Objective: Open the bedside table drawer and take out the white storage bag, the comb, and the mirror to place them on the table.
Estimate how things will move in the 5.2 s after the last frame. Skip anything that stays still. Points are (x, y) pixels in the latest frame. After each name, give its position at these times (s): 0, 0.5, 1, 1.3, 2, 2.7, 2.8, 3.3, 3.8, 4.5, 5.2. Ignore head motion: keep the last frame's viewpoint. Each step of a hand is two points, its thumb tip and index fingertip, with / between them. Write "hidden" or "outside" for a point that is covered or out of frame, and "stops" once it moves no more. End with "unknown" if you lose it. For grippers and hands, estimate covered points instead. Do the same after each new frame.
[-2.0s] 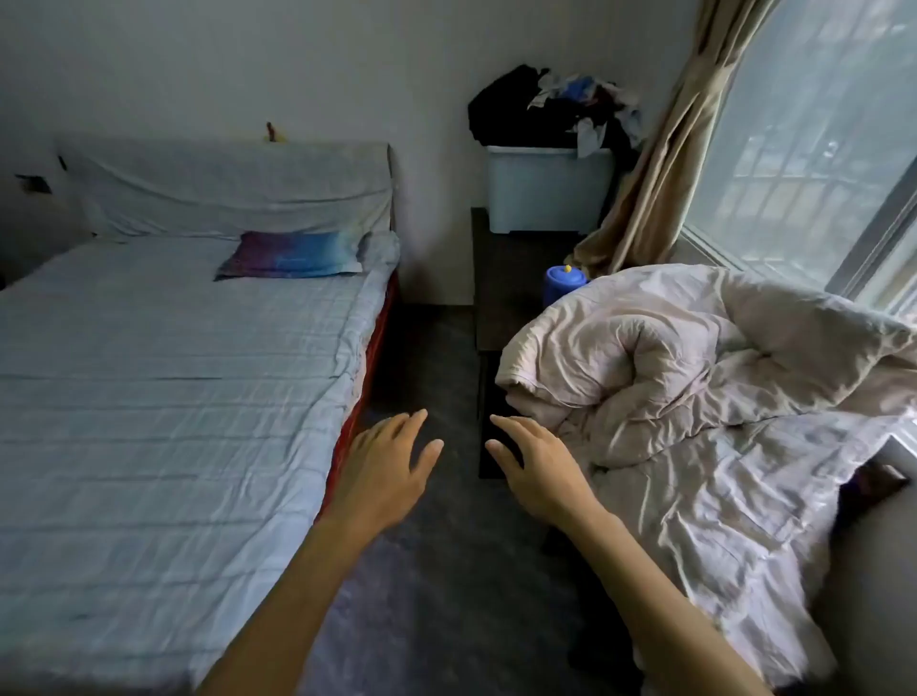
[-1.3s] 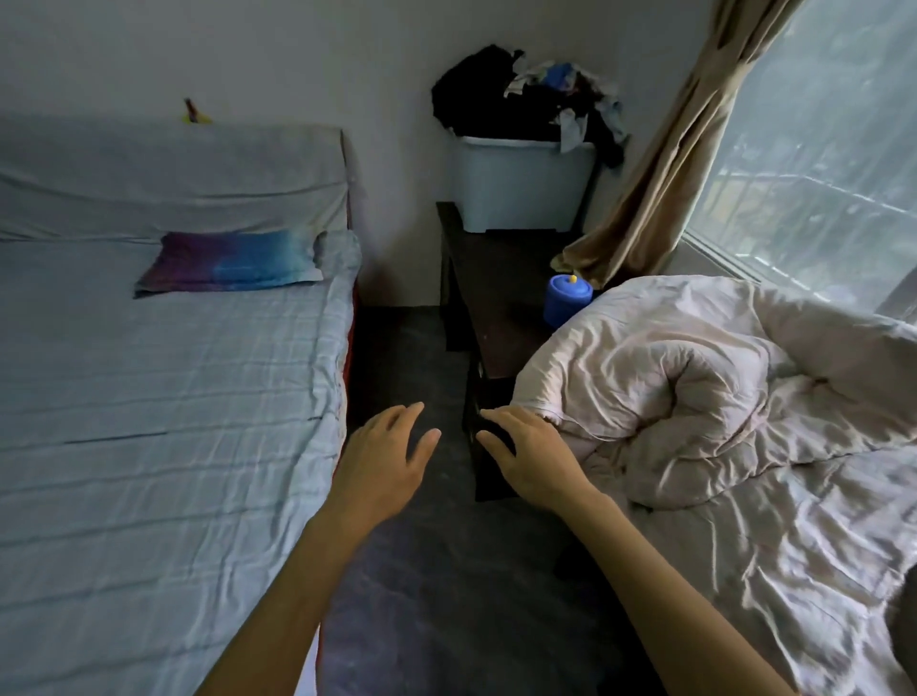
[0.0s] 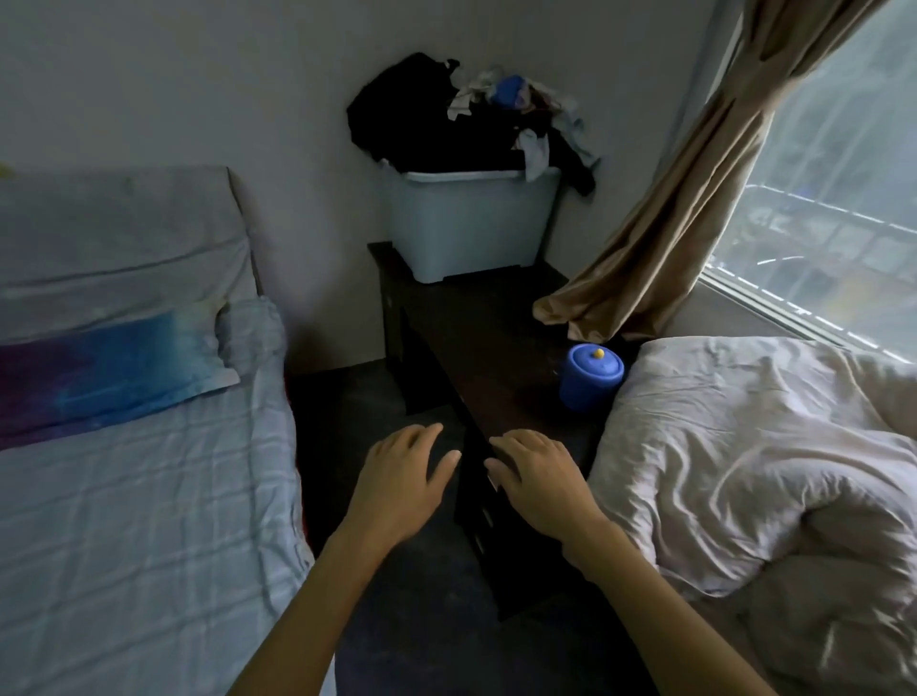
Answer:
left hand: (454, 449)/(438, 417) (453, 385)/(445, 366) (489, 341)/(483, 325) (487, 327)/(487, 314) (515, 319)/(527, 311) (520, 350)/(536, 347) (507, 356)/(524, 355) (442, 382)/(458, 386) (440, 430)/(455, 432) (441, 442)/(455, 443) (432, 437)/(447, 439)
right hand: (488, 458)/(488, 433) (479, 396)/(482, 384) (514, 353)/(517, 347) (508, 339)/(513, 336) (537, 340)/(546, 341) (535, 369)/(545, 373) (523, 375)/(532, 380) (449, 414)/(452, 420) (471, 475)/(469, 464) (489, 494)/(491, 489) (474, 506)/(480, 498)

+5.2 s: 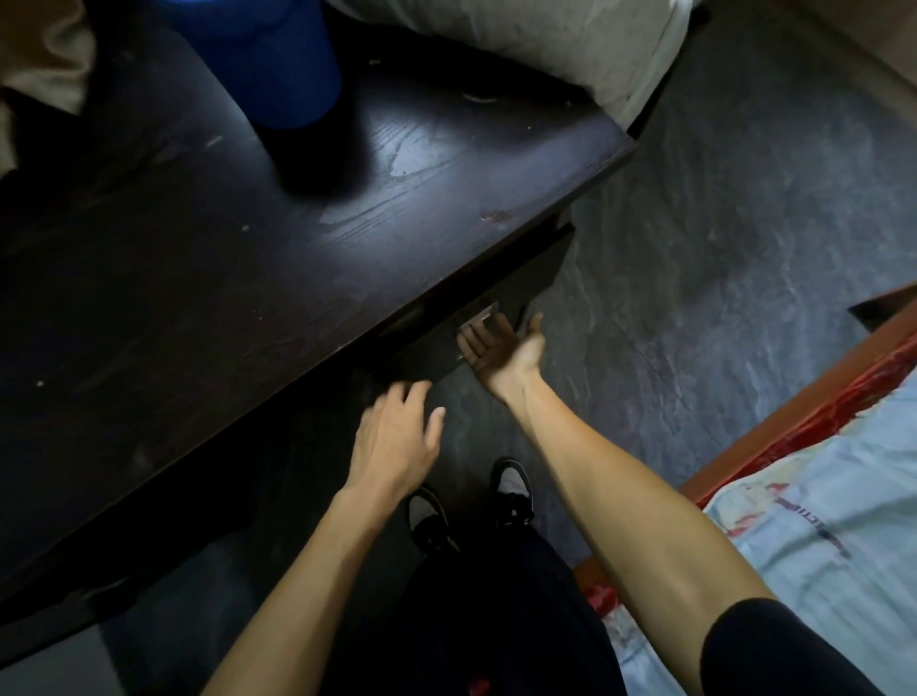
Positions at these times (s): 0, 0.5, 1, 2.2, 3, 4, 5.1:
dark wooden drawer: (473, 304) (521, 351) (542, 372) (532, 376) stops
white storage pouch with snap: hidden (536, 516) (536, 516) (440, 385) (483, 392) outside (26, 443)
left hand: (442, 404)/(428, 375) (512, 504)/(495, 463) (530, 524)/(510, 480) (401, 441)/(391, 417) (388, 458)/(373, 415) outside (354, 447)/(358, 405)
right hand: (532, 310)/(493, 313) (623, 414)/(566, 410) (645, 449)/(598, 446) (468, 436)/(481, 380) (477, 456)/(522, 384) outside (385, 406)/(401, 397)

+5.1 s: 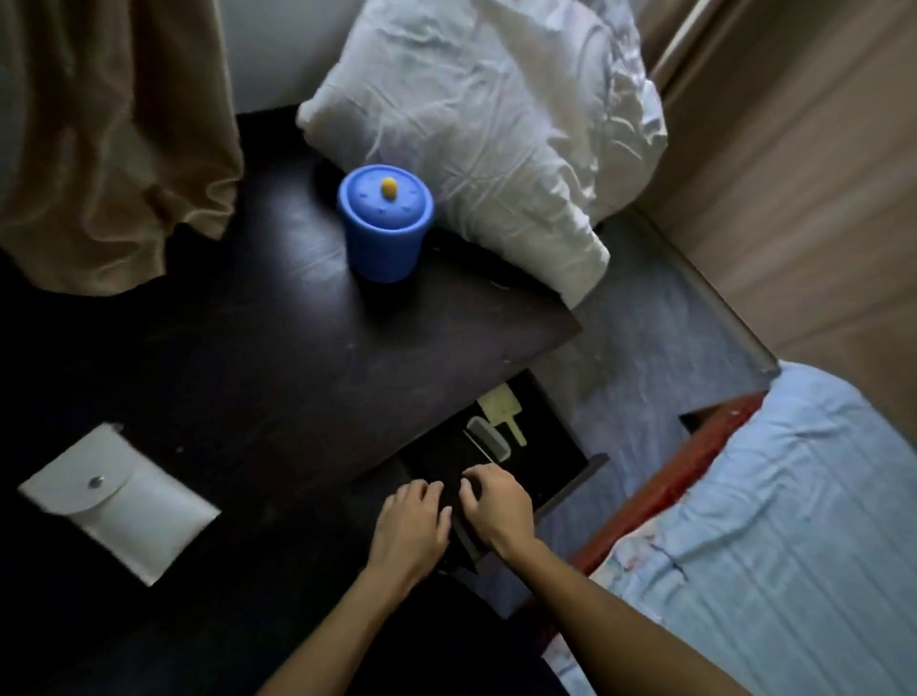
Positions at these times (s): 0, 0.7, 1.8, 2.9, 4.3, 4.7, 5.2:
thin silver eyebrow pencil: (479, 448) (480, 446) (527, 417) (228, 423) hidden hidden (243, 436)
left hand: (451, 504)/(441, 478) (470, 466)/(468, 449) (491, 454)/(486, 430) (235, 480)/(209, 465) (497, 456)/(491, 441) (484, 468)/(478, 449) (474, 473)/(466, 454)
right hand: (461, 479)/(462, 473) (492, 466)/(490, 456) (535, 442)/(535, 445) (247, 428)/(253, 432) (513, 455)/(511, 448) (513, 450)/(510, 439) (518, 460)/(520, 455)

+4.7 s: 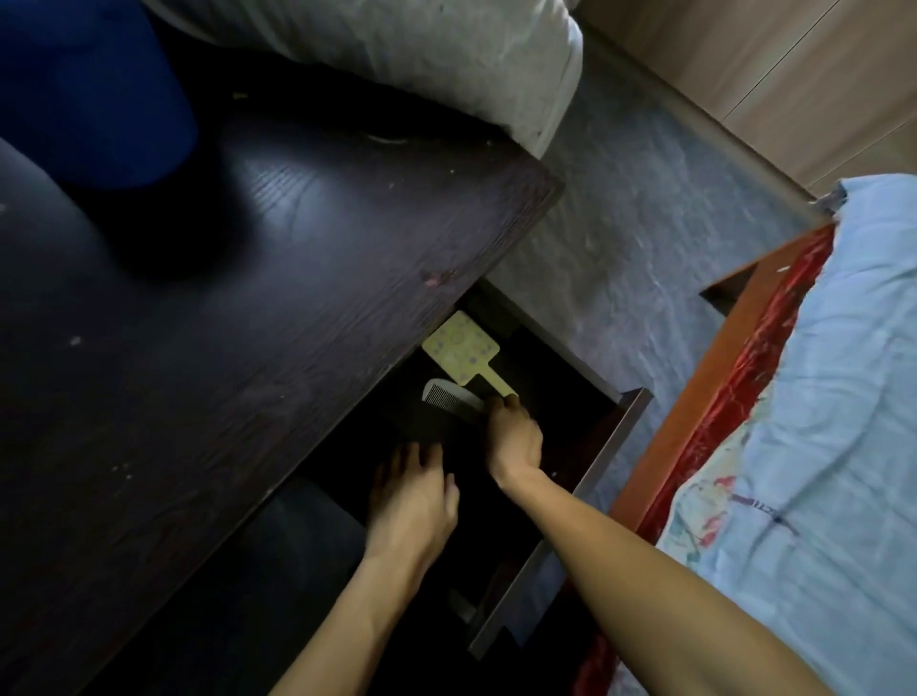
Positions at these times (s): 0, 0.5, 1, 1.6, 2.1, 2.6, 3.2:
white comb: (456, 400) (471, 404) (487, 414) outside outside stops
left hand: (452, 470)/(438, 437) (430, 494)/(413, 460) (343, 628)/(305, 581) outside outside/(30, 653) (454, 503)/(442, 462) (450, 463)/(438, 431)
right hand: (499, 415)/(492, 398) (506, 437)/(508, 426) (544, 454)/(538, 459) outside (86, 500)/(104, 474) (493, 429)/(496, 415) (511, 384)/(503, 369)

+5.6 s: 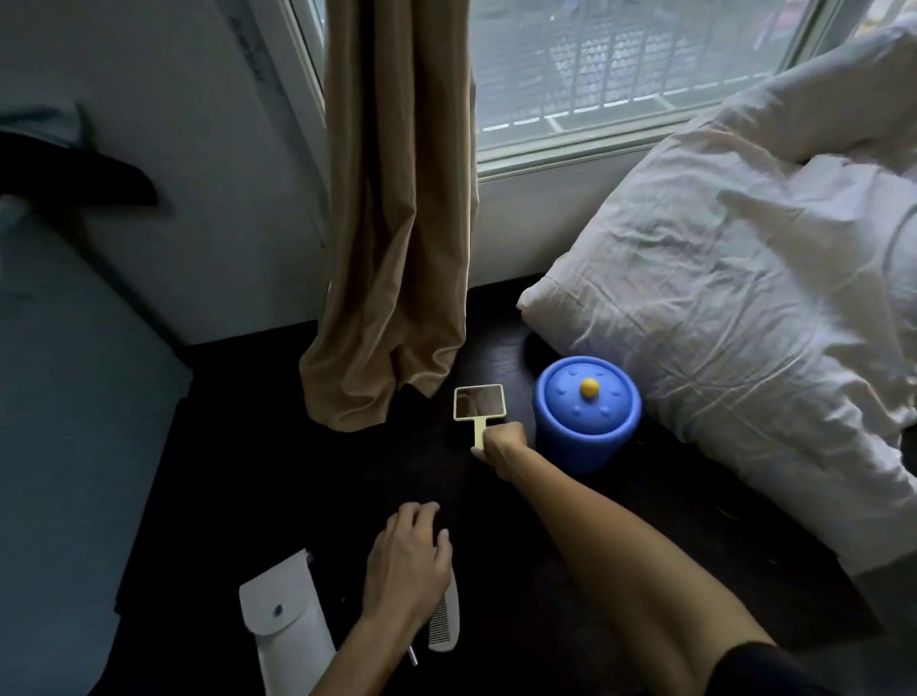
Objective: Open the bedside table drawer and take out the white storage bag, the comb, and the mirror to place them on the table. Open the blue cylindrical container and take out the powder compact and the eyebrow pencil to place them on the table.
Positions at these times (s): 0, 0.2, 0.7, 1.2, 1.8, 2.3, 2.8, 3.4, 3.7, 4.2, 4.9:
dark wooden drawer: outside outside outside outside outside outside outside (676, 683) outside outside hidden
left hand: (446, 521)/(436, 491) (450, 529)/(444, 497) (471, 578)/(460, 542) outside outside outside outside outside outside/(603, 692) (593, 545)/(563, 512) (568, 459)/(546, 432)
right hand: (485, 436)/(489, 430) (489, 435)/(485, 436) (514, 499)/(507, 493) outside outside outside outside (727, 678)/(668, 673) (762, 665)/(716, 673) (652, 472)/(651, 461) (593, 391)/(591, 383)

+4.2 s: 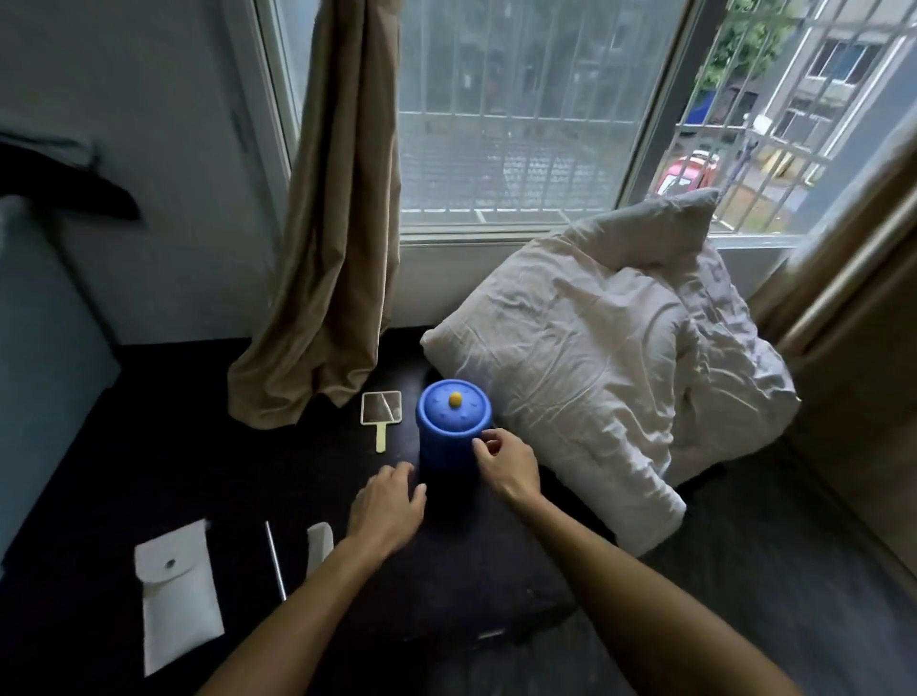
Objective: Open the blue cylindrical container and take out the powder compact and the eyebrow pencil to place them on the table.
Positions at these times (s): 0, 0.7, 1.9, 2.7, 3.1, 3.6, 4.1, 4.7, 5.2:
blue lid with yellow knob: (454, 406) (448, 401) (502, 499) stops
round white powder compact: hidden hidden (451, 415) (451, 415) (446, 403) (449, 400) (405, 417) (380, 532) (398, 529)
left hand: (424, 482)/(412, 466) (424, 436)/(414, 420) (460, 468)/(451, 452) (441, 429)/(436, 418) (415, 424)/(411, 418) (403, 423)/(396, 410) (380, 438)/(369, 424) (349, 541)/(337, 526) (376, 515)/(366, 499)
right hand: (473, 443)/(478, 440) (454, 398)/(456, 395) (510, 509)/(504, 515) (481, 413)/(479, 414) (446, 402)/(457, 412) (448, 394)/(461, 415) (413, 416)/(417, 417) (394, 559)/(396, 546) (407, 499)/(406, 498)

